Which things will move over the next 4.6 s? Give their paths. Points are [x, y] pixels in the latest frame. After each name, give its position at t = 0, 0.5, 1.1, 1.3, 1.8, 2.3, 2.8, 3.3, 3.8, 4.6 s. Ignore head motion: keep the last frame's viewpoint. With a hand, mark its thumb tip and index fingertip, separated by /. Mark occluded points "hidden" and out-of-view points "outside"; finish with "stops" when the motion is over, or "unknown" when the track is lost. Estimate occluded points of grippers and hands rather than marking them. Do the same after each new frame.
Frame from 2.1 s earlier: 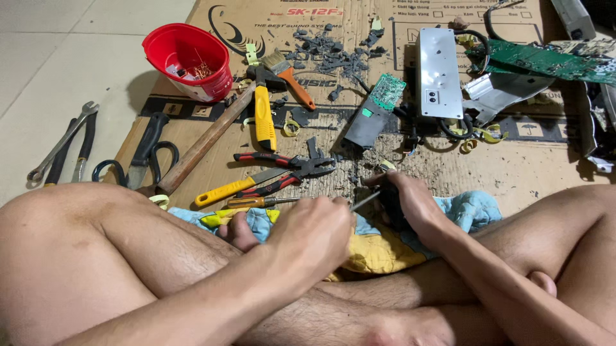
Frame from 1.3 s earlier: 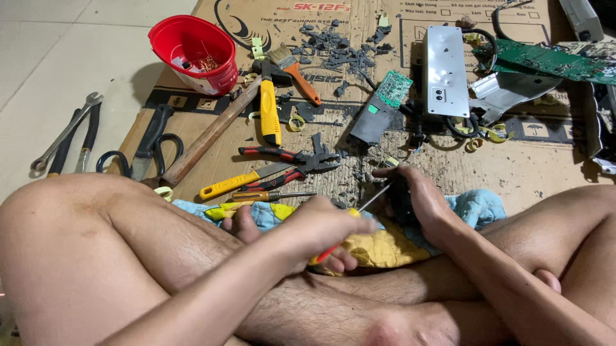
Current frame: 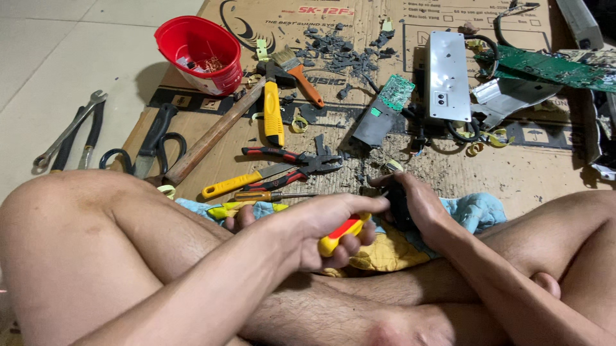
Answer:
yellow and red screwdriver: [356, 222] [348, 212] [353, 222] [347, 222] [354, 239] [350, 239] [353, 232] [349, 222] [350, 221] [305, 205]
left hand: [383, 202]/[370, 226] [358, 219]/[348, 224] [356, 211]/[355, 254] [355, 232]/[341, 225] [386, 224]/[366, 231] [369, 220]/[357, 224] [366, 210]/[359, 210] [368, 215]/[359, 210] [375, 209]/[369, 226] [367, 184]/[371, 184]
right hand: [395, 174]/[379, 183] [390, 173]/[370, 186] [385, 174]/[372, 189] [384, 174]/[373, 189] [378, 167]/[374, 187] [375, 182]/[371, 195] [380, 187]/[380, 198] [388, 173]/[382, 184] [402, 170]/[392, 181] [388, 178]/[374, 195]

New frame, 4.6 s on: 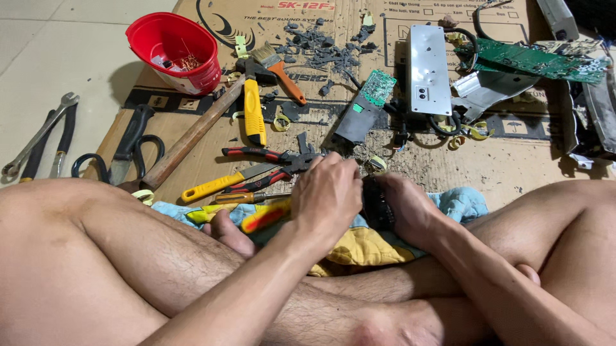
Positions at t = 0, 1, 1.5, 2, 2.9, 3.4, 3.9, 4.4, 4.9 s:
yellow and red screwdriver: [287, 205] [286, 196] [286, 196] [286, 196] [289, 200] [314, 209] [313, 208] [311, 211] [316, 212]
left hand: [348, 181]/[352, 181] [355, 207]/[356, 193] [353, 200]/[354, 193] [354, 204]/[353, 193] [282, 212]/[283, 202] [312, 216]/[317, 209] [313, 213]/[314, 215] [317, 221]/[303, 229] [325, 230]/[314, 231]
right hand: [370, 174]/[357, 191] [354, 202]/[345, 193] [348, 202]/[351, 186] [349, 180]/[342, 189] [376, 167]/[361, 177] [366, 170]/[363, 171] [370, 176]/[366, 172] [360, 178]/[359, 174] [361, 176]/[358, 172]

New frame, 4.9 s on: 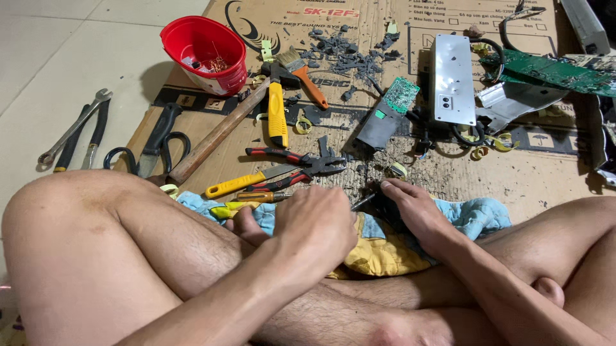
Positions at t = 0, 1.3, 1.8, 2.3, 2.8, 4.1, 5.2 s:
yellow and red screwdriver: [339, 214] [338, 213] [339, 210] [343, 233] [348, 229] [335, 204] [326, 203]
black plastic electronic part: [385, 205] [387, 206] [386, 203] [390, 205] [390, 204] [392, 206] [391, 216]
left hand: [346, 233]/[335, 233] [359, 212]/[358, 210] [359, 207]/[357, 213] [374, 203]/[365, 217] [373, 205]/[372, 214] [364, 178]/[368, 175] [371, 202]/[366, 186]
right hand: [382, 181]/[378, 177] [380, 184]/[373, 179] [386, 182]/[378, 178] [386, 183]/[377, 177] [386, 182]/[376, 177] [382, 180]/[377, 182] [379, 222]/[373, 192]

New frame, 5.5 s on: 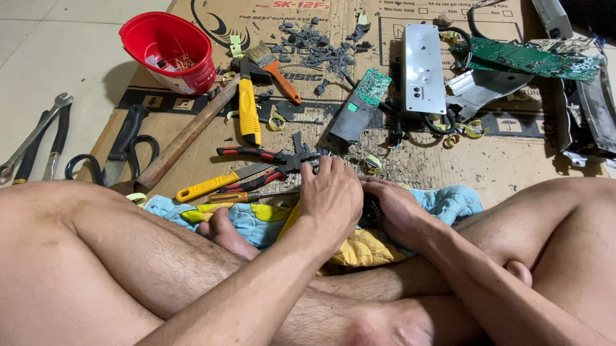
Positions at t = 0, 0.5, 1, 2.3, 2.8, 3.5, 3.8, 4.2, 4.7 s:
yellow and red screwdriver: [298, 205] [298, 205] [298, 205] [315, 213] [329, 220] [353, 214] [347, 216] [363, 224] [356, 220]
black plastic electronic part: [371, 208] [363, 200] [363, 198] [375, 177] [376, 178] [383, 173] [383, 175] [398, 169] [400, 170]
left hand: [340, 191]/[342, 181] [333, 182]/[330, 182] [202, 56]/[212, 57] [317, 228]/[323, 222] [331, 227]/[337, 220] [355, 207]/[363, 219] [353, 235]/[337, 241] [376, 208]/[371, 230] [364, 231]/[343, 240]
right hand: [342, 200]/[343, 179] [350, 185]/[347, 177] [357, 179]/[342, 177] [384, 152]/[366, 165] [382, 155]/[371, 167] [384, 155]/[371, 167] [384, 157]/[372, 165] [402, 164]/[393, 165] [408, 159]/[398, 161]

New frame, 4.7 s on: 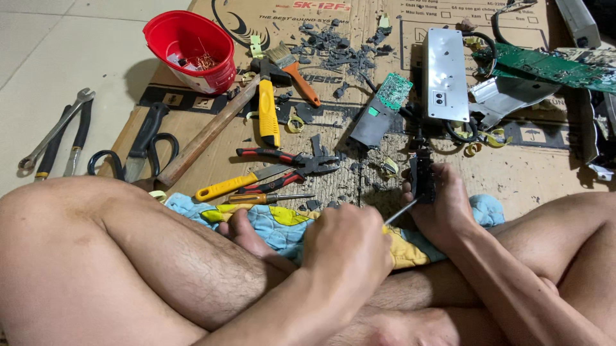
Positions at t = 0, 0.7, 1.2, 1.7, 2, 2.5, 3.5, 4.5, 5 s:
yellow and red screwdriver: [381, 229] [391, 234] [391, 242] [398, 243] [390, 236] [391, 235] [389, 247] [394, 230] [385, 242]
left hand: [388, 240]/[366, 248] [404, 249]/[374, 235] [396, 244]/[411, 247] [396, 229]/[411, 253] [408, 242]/[391, 258] [418, 254]/[388, 238] [426, 240]/[398, 258] [391, 218]/[423, 241] [387, 229]/[391, 240]
right hand: [431, 167]/[421, 169] [442, 169]/[425, 170] [439, 167]/[424, 171] [437, 174]/[430, 178] [436, 172]/[430, 174] [436, 174]/[426, 176] [433, 176]/[426, 177] [433, 174]/[429, 179] [420, 189]/[418, 179]

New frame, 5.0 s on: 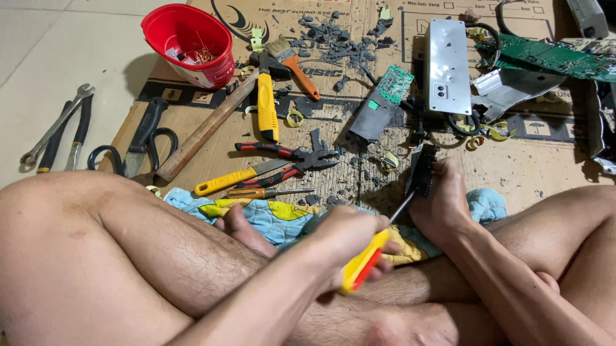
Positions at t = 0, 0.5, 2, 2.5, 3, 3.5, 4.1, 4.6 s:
yellow and red screwdriver: [382, 236] [390, 237] [377, 246] [386, 245] [378, 240] [382, 237] [378, 232] [342, 246]
black plastic electronic part: [422, 170] [421, 172] [416, 173] [415, 174] [409, 174] [412, 175] [416, 172] [413, 167]
left hand: [384, 223]/[388, 234] [405, 222]/[404, 237] [403, 209]/[405, 216] [399, 207]/[405, 226] [393, 218]/[384, 213] [410, 200]/[398, 202] [404, 195]/[413, 211] [352, 203]/[355, 205]
right hand: [418, 184]/[416, 174] [433, 162]/[412, 168] [419, 160]/[392, 172] [416, 169]/[396, 175] [418, 166]/[396, 175] [424, 169]/[405, 180] [431, 163]/[399, 179] [425, 152]/[410, 174]

